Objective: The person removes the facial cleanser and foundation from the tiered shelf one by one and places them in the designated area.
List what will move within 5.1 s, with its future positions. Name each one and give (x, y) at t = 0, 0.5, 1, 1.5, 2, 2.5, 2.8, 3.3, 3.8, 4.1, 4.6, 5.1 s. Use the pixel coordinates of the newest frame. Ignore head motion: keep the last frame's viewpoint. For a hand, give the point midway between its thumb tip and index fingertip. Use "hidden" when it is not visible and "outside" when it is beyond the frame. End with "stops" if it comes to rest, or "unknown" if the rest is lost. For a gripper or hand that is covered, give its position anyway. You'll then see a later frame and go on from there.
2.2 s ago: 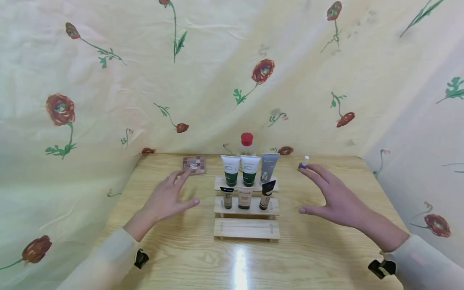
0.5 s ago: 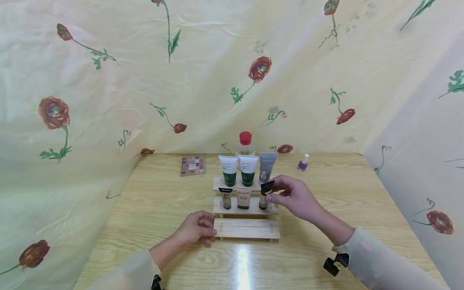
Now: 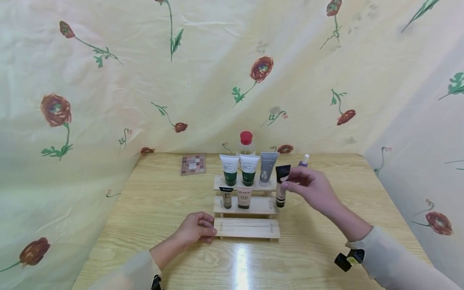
black and beige foundation tube: (282, 186) (294, 190) (289, 195) (291, 198) (291, 200) (286, 199) stops
pink BB cream tube: (244, 197) (244, 197) (244, 197) (244, 197) (244, 197) (244, 197) (244, 197) (244, 198) (245, 198) (244, 199) (259, 190) (290, 182)
right hand: (291, 181) (304, 179) (296, 185) (295, 188) (297, 187) (298, 179) (282, 187) (256, 195) (254, 195) (255, 195) (269, 185) (300, 174)

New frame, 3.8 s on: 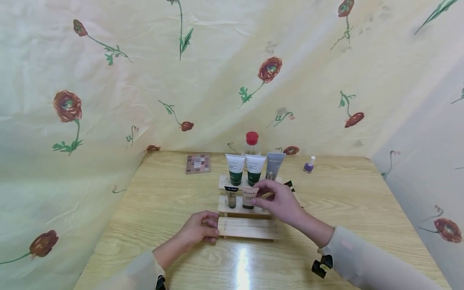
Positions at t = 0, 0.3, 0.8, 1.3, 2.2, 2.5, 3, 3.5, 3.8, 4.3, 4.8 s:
pink BB cream tube: (249, 198) (249, 199) (264, 191) (295, 184) (312, 197) stops
right hand: (259, 196) (260, 196) (274, 186) (306, 176) (320, 188) (316, 189) (317, 189) (319, 181) (307, 186) (258, 198) (242, 196)

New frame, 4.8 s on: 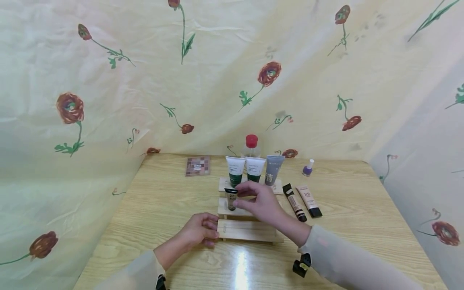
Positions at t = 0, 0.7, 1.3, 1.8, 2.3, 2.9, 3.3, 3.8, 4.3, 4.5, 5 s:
small tan foundation tube with black cap: (231, 199) (231, 199) (261, 197) (308, 188) (326, 194) (326, 200) stops
right hand: (241, 197) (240, 197) (269, 191) (317, 180) (332, 185) (330, 191) (331, 193) (327, 176) (295, 172) (286, 173) (282, 173)

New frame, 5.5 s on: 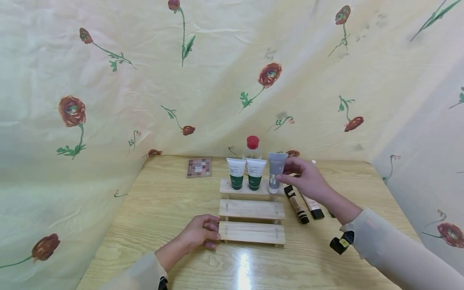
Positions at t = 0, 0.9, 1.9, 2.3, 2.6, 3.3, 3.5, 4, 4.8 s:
gray facial cleanser tube: (276, 173) (309, 229) (307, 247) stops
right hand: (285, 173) (319, 224) (314, 241) (315, 241) (317, 236) (291, 179) (280, 174) (267, 175) (271, 174)

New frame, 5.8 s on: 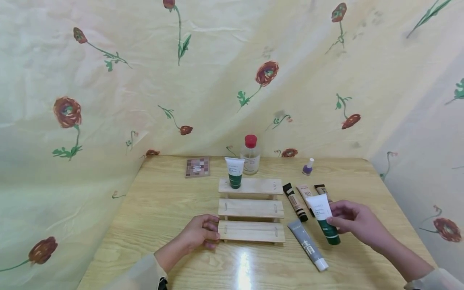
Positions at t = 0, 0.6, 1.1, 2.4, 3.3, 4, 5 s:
white and green cleanser tube: (324, 220) (334, 242) (336, 246) (342, 258) stops
white and green cleanser tube: (235, 172) (235, 172) (235, 172) (235, 172) (235, 172) (235, 173) (316, 192)
right hand: (335, 215) (344, 236) (344, 241) (304, 186) (250, 172) (247, 172) (327, 188)

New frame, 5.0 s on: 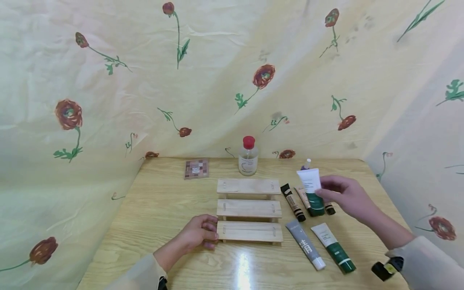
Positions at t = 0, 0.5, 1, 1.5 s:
white and green cleanser tube: (312, 192) (351, 225) (358, 245) (358, 247)
right hand: (323, 188) (361, 217) (367, 234) (367, 236)

